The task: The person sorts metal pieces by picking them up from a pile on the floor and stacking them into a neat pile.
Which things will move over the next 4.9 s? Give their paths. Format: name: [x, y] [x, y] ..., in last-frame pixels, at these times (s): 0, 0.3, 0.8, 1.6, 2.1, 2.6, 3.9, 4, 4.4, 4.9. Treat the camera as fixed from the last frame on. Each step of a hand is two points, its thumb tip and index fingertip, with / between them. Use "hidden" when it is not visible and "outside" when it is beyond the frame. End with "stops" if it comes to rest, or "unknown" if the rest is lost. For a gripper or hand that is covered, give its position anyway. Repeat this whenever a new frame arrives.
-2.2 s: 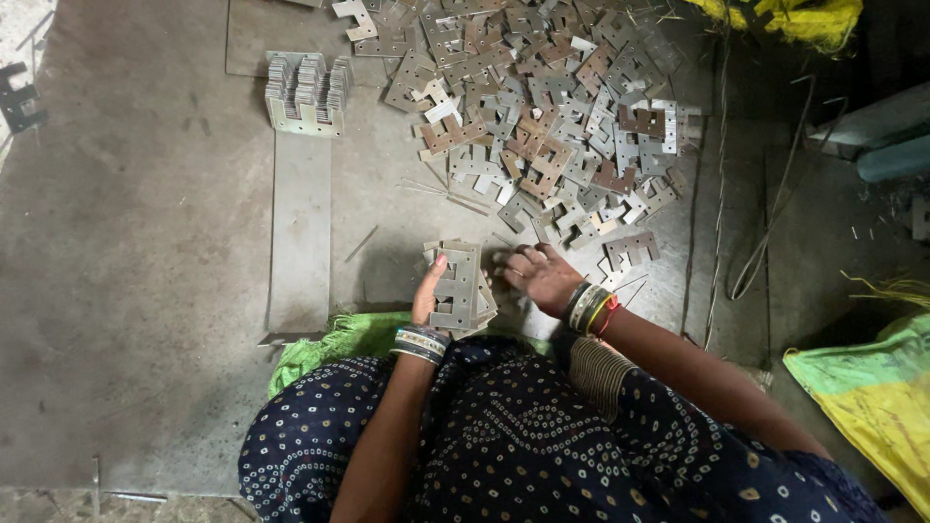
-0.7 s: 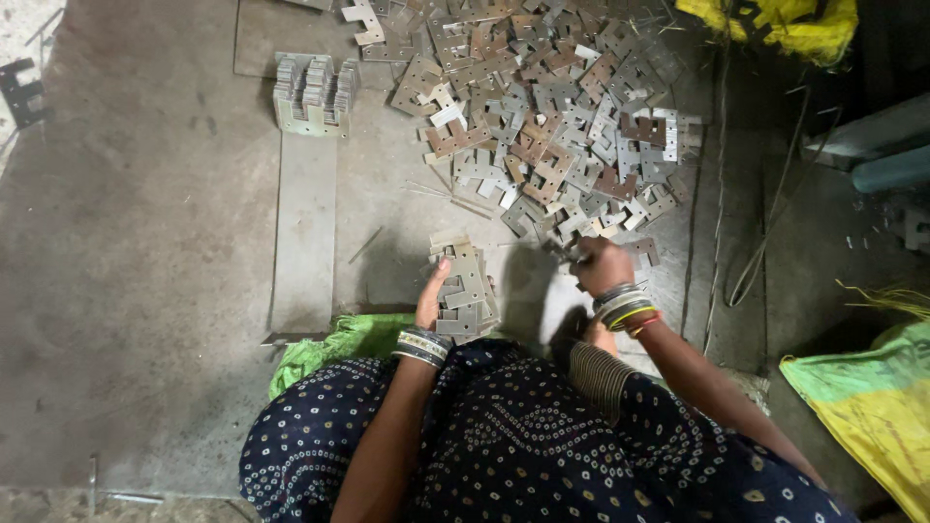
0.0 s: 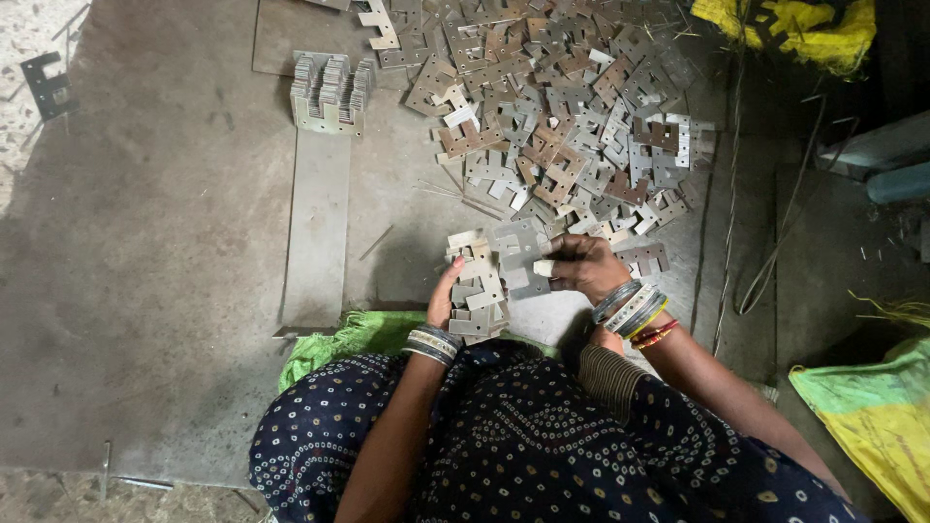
grey E-shaped metal plate: [520, 257] [480, 264] hidden hidden hidden hidden hidden hidden hidden hidden
left hand: [456, 261]/[476, 258] [448, 261]/[477, 258] [448, 267]/[470, 262] [457, 270]/[469, 267] [457, 271]/[466, 269] [457, 271]/[470, 269] [470, 272]/[487, 273] [473, 272]/[490, 275] [488, 278]/[498, 277] [498, 328]/[499, 290]
right hand: [548, 269]/[546, 257] [523, 278]/[521, 256] [656, 272]/[662, 255] [638, 284]/[636, 261] [642, 270]/[636, 261] [620, 291]/[616, 271] [537, 263]/[529, 247] [533, 270]/[526, 242] [516, 289]/[520, 243] [504, 310]/[510, 257]

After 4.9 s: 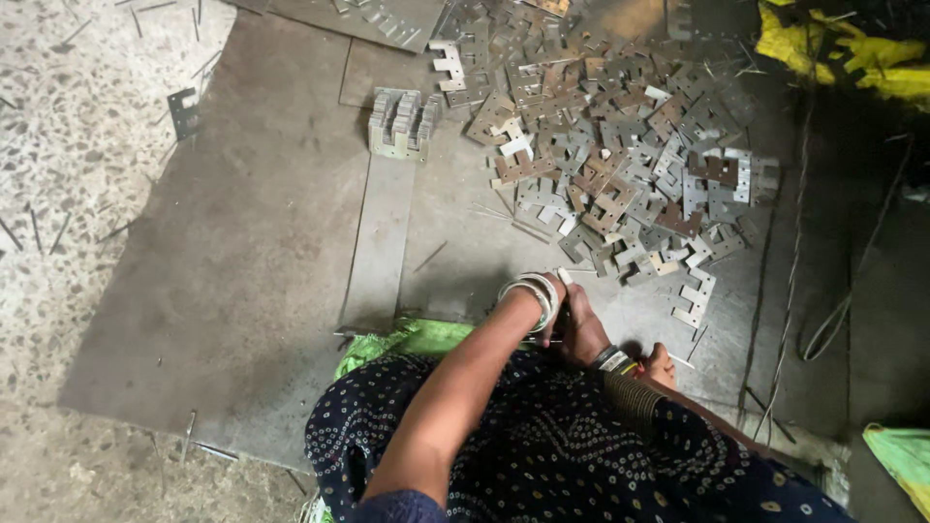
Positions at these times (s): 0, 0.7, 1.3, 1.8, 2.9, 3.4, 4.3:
stack of E-shaped metal plates: [537, 305] [545, 305] [545, 304] [565, 301] [412, 183] [389, 143] [388, 140]
left hand: [543, 342]/[547, 307] [509, 270]/[516, 255] [509, 260]/[527, 243] [553, 331]/[553, 278] [427, 213]/[391, 180] [390, 173]/[371, 104] [514, 299]/[496, 264]
right hand: [550, 326]/[560, 274] [555, 330]/[570, 287] [546, 339]/[571, 271] [563, 332]/[583, 276] [565, 331]/[591, 281] [563, 330]/[581, 284] [689, 297]/[722, 296]

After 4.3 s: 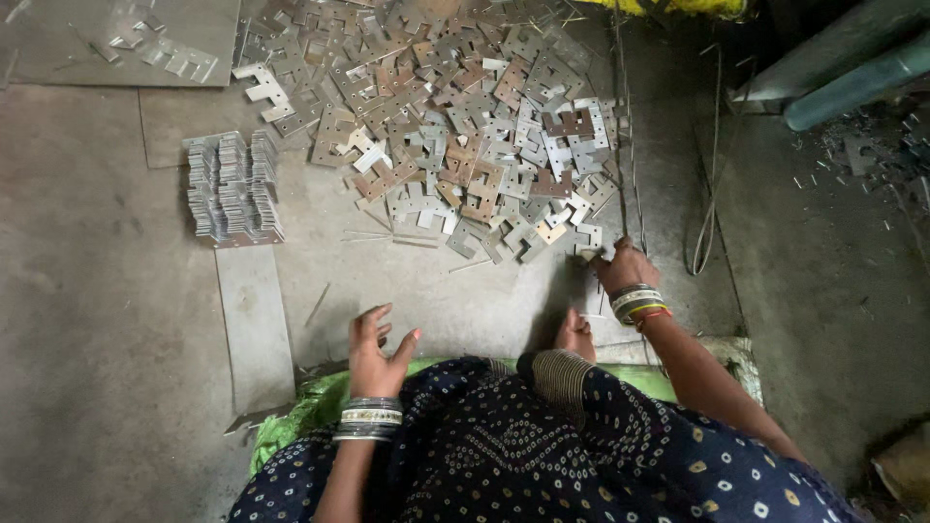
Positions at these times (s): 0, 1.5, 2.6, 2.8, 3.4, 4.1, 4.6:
silver E-shaped metal plate: [590, 244] [575, 247] [549, 165] [542, 165] [540, 131] [502, 187] [527, 237]
pale E-shaped metal plate: [264, 92] [264, 92] [264, 92] [264, 92] [226, 78] [374, 166] hidden
left hand: [419, 335]/[388, 305] [429, 341]/[413, 324] [384, 178]/[376, 159] [365, 156]/[363, 150] [249, 84]/[230, 62] [390, 189]/[391, 176] [395, 257]/[380, 248]
right hand: [593, 259]/[621, 247] [581, 269]/[592, 251] [563, 178]/[559, 162] [553, 177]/[548, 161] [550, 148]/[546, 140] [518, 199]/[508, 188] [551, 245]/[545, 237]

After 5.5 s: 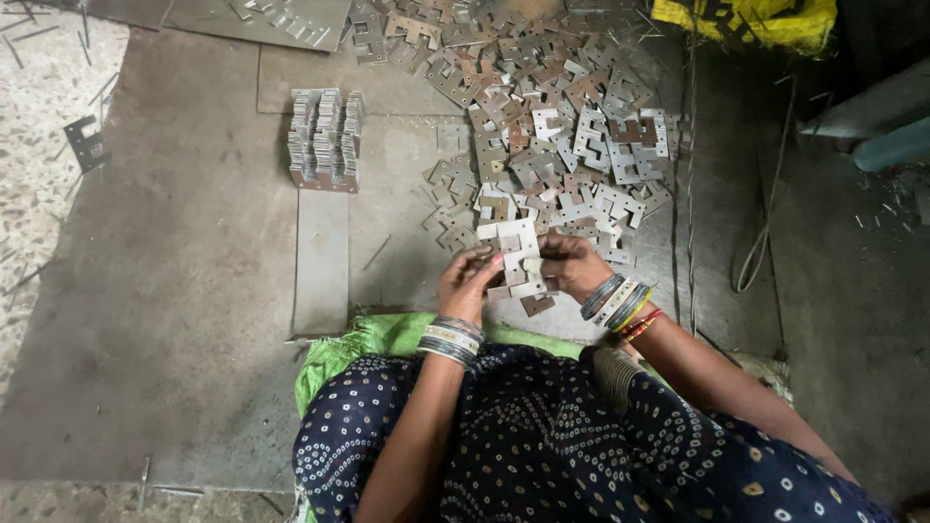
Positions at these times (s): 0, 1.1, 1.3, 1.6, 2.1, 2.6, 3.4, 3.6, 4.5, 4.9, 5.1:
stack of E-shaped metal plates: [504, 261] [436, 298] [436, 298] [439, 300] [434, 301] [431, 294] [438, 296] [438, 301] [437, 297] [443, 300] [444, 299]
grey E-shaped metal plate: hidden hidden hidden hidden hidden hidden [464, 275] [464, 275] [482, 291] [442, 299] hidden
left hand: [496, 264]/[489, 253] [435, 280]/[435, 279] [435, 280]/[436, 281] [436, 279]/[440, 280] [401, 279]/[425, 276] [386, 275]/[433, 270] [394, 277]/[448, 274] [427, 278]/[444, 277] [444, 285]/[437, 278] [402, 278]/[450, 277] [402, 277]/[452, 273]
right hand: [537, 267]/[529, 257] [508, 282]/[522, 253] [511, 274]/[522, 254] [498, 272]/[514, 244] [452, 254]/[464, 218] [487, 264]/[483, 234] [495, 239]/[520, 207] [500, 235]/[525, 201] [490, 286]/[487, 267] [501, 252]/[514, 223] [495, 240]/[519, 195]

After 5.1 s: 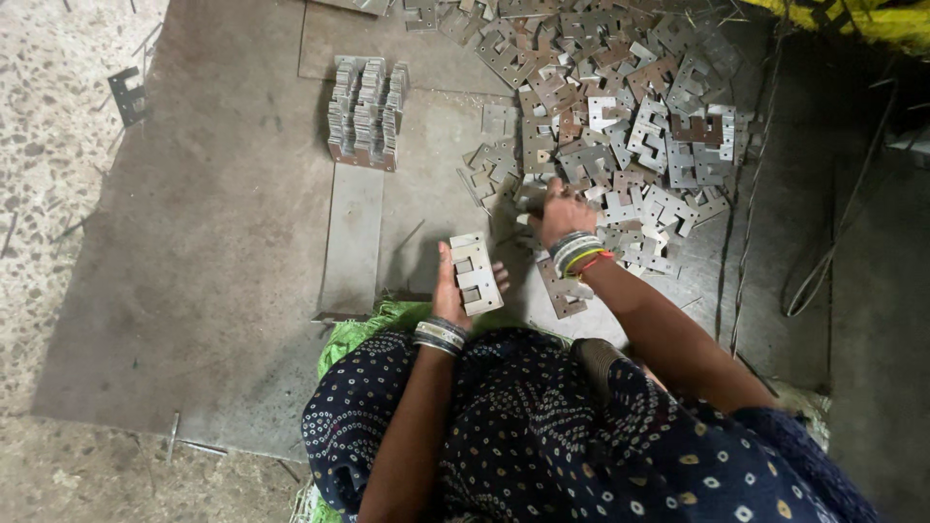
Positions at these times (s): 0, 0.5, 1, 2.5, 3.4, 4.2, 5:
stack of E-shaped metal plates: [475, 273] [473, 277] [481, 276] [488, 272] [502, 278] stops
grey E-shaped metal plate: hidden hidden hidden hidden hidden [529, 245] [507, 274]
left hand: [436, 247]/[486, 248] [435, 252]/[477, 246] [441, 244]/[495, 253] [443, 238]/[500, 245] [462, 240]/[515, 249] [465, 238]/[503, 239] [469, 240]/[522, 256]
right hand: [531, 220]/[561, 176] [531, 220]/[564, 190] [557, 238]/[569, 207] [558, 287]/[572, 266] [568, 227]/[588, 215] [558, 263]/[548, 247] [584, 265]/[563, 258]

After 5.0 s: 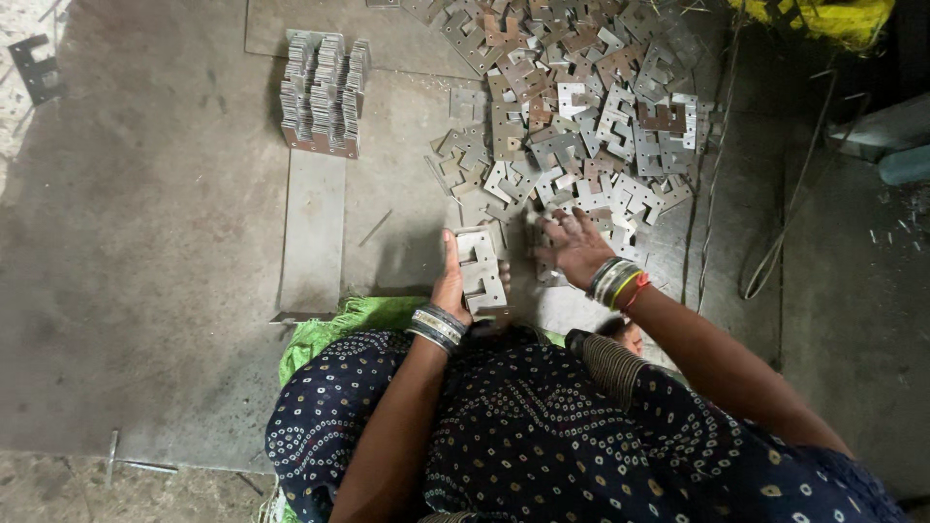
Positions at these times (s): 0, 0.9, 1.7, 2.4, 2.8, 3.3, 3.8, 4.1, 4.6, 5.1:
stack of E-shaped metal plates: [480, 270] [469, 271] [482, 271] [497, 274] [500, 275] [504, 280] [499, 275] stops
grey E-shaped metal plate: hidden hidden hidden hidden hidden hidden [558, 227] [569, 216] [493, 270] hidden
left hand: [441, 234]/[495, 250] [415, 235]/[476, 242] [465, 233]/[492, 247] [498, 249]/[515, 256] [500, 251]/[510, 250] [499, 251]/[510, 247] [488, 245]/[501, 243] [496, 251]/[500, 244] [470, 236]/[491, 240] [476, 240]/[500, 244]
right hand: [556, 258]/[534, 251] [524, 312]/[516, 301] [575, 251]/[577, 233] [597, 217]/[593, 182] [606, 226]/[602, 211] [588, 255]/[560, 245] [581, 237]/[582, 225] [589, 222]/[590, 210] [574, 269]/[592, 262] [584, 252]/[576, 241]

